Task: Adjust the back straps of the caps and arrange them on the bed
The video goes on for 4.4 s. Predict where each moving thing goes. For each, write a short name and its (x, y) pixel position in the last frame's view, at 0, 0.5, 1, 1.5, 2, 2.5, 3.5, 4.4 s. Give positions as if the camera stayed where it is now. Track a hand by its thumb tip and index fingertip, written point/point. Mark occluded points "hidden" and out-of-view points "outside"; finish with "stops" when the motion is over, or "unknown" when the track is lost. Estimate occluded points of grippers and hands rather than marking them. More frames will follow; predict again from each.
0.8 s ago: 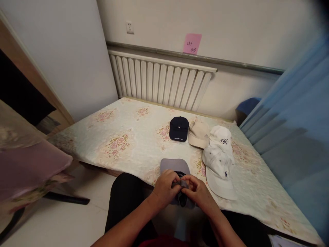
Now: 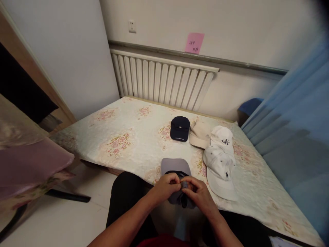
left hand: (180, 186)/(179, 186) (178, 188)/(177, 188) (179, 190)/(179, 184) (180, 188)/(182, 184) (178, 189)/(184, 183) (178, 190)/(182, 185) (179, 186)/(178, 188) (176, 187)/(173, 189)
right hand: (183, 189)/(180, 183) (183, 189)/(182, 182) (183, 189)/(182, 182) (184, 187)/(184, 183) (184, 187)/(185, 186) (185, 188)/(185, 188) (191, 190)/(188, 188) (191, 185)/(193, 189)

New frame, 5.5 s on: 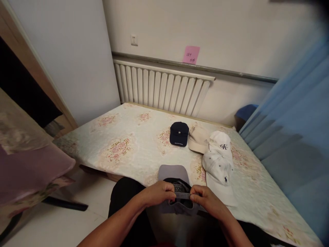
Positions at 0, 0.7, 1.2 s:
right hand: (190, 196)/(193, 200) (191, 200)/(190, 200) (195, 185)/(189, 175)

